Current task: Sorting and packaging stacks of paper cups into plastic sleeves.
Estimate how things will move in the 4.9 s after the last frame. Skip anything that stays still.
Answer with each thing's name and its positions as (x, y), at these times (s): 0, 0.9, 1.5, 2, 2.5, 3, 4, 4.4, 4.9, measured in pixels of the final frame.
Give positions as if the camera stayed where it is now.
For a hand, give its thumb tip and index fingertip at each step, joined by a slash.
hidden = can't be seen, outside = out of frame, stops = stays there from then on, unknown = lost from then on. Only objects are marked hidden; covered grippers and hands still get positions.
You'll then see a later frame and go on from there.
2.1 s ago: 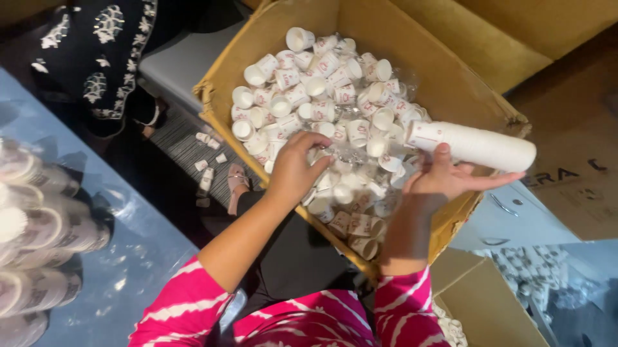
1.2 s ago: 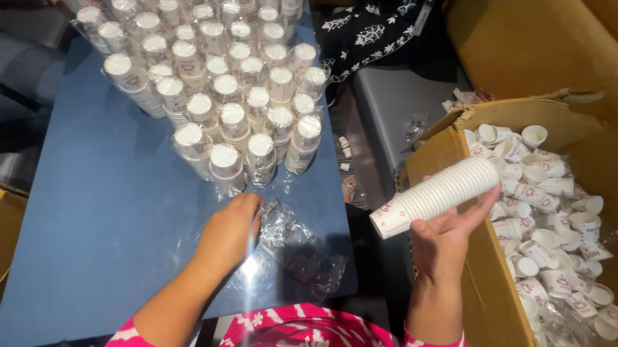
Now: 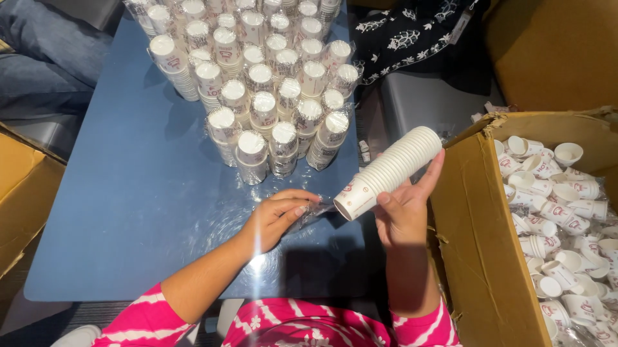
tall stack of white paper cups: (388, 173) (394, 215) (396, 194) (370, 212) (358, 204) (344, 199) (322, 200) (299, 200) (278, 223)
clear plastic sleeve: (319, 209) (304, 200) (307, 207) (299, 203) (296, 207) (291, 216) (287, 219) (283, 214) (276, 223)
left hand: (302, 209)/(313, 206) (291, 198)/(303, 198) (294, 202)/(303, 192) (303, 212)/(303, 188) (305, 224)/(305, 196) (302, 231)/(306, 200) (303, 242)/(302, 193) (300, 234)/(294, 187) (292, 257)/(289, 204)
right hand: (379, 194)/(441, 149) (344, 215)/(449, 241) (358, 205)/(470, 211) (326, 215)/(426, 234) (321, 223)/(423, 214) (313, 229)/(397, 199) (317, 228)/(366, 203) (308, 232)/(324, 207) (304, 240)/(295, 226)

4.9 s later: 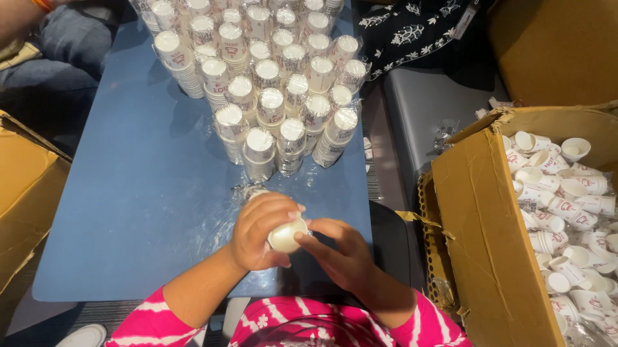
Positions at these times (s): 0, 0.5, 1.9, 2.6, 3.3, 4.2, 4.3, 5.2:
tall stack of white paper cups: (280, 229) (313, 252) (292, 254) (307, 225) (307, 222) (277, 254) (283, 247) (298, 178)
clear plastic sleeve: (278, 229) (313, 256) (292, 254) (307, 221) (308, 219) (277, 254) (283, 247) (298, 178)
left hand: (295, 264)/(292, 209) (274, 294)/(259, 224) (286, 229)/(273, 220) (287, 223)/(262, 188) (311, 256)/(292, 207) (274, 206)/(273, 205) (273, 201)/(271, 189) (306, 214)/(278, 165)
right hand: (307, 246)/(298, 233) (326, 232)/(325, 226) (295, 226)/(298, 220) (331, 209)/(337, 204) (331, 195)/(335, 188) (276, 209)/(276, 194) (281, 196)/(280, 185) (288, 207)/(295, 171)

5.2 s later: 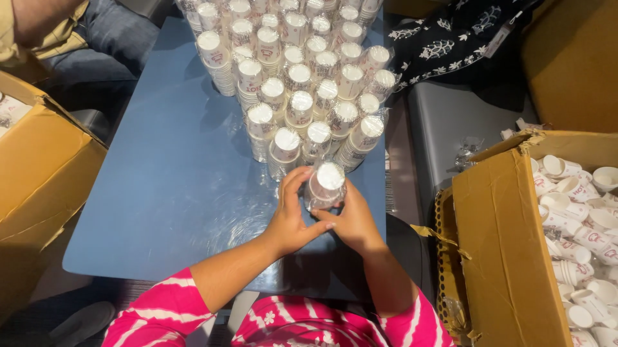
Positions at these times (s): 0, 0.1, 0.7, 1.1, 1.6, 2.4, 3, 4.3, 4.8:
tall stack of white paper cups: (325, 187) (336, 171) (335, 166) stops
clear plastic sleeve: (325, 187) (336, 171) (335, 166) stops
large cardboard box of loose cups: (547, 246) (547, 246) (547, 246) outside outside (607, 325) stops
short stack of white paper cups: hidden hidden hidden hidden (540, 235) (501, 248) (527, 243) (521, 256) (519, 257)
left hand: (330, 222)/(308, 173) (326, 213)/(302, 171) (309, 214)/(308, 196) (345, 260)/(352, 248) (531, 250)/(544, 228) (492, 264)/(523, 249) (515, 255)/(550, 229) (503, 270)/(552, 245) (500, 265)/(536, 249)
right hand: (313, 214)/(322, 180) (325, 203)/(345, 175) (437, 202)/(457, 195) (495, 261)/(518, 235) (458, 270)/(467, 245) (522, 280)/(524, 268) (495, 270)/(508, 261) (524, 274)/(530, 262) (504, 285)/(513, 277)

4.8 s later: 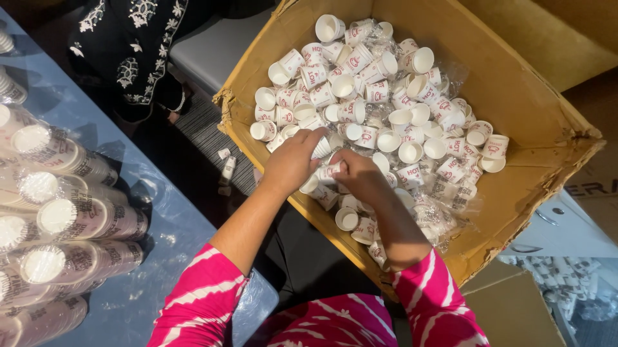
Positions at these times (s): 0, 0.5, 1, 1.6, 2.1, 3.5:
short stack of white paper cups: (322, 147) (316, 148) (310, 132) (320, 144) stops
white paper cup with red print: (330, 173) (328, 146) (312, 129) (324, 142) stops
white paper cup with red print: hidden hidden (333, 148) (349, 135) (350, 130) (345, 131)
left hand: (318, 165)/(324, 130) (321, 165)/(334, 122) (313, 150)/(307, 113) (322, 163)/(325, 123) (322, 164)/(324, 131) (323, 170)/(319, 116)
right hand: (336, 173)/(337, 160) (338, 149)/(334, 135) (345, 156)/(345, 151) (357, 132)/(350, 120) (345, 141)/(346, 125) (361, 137)/(362, 125)

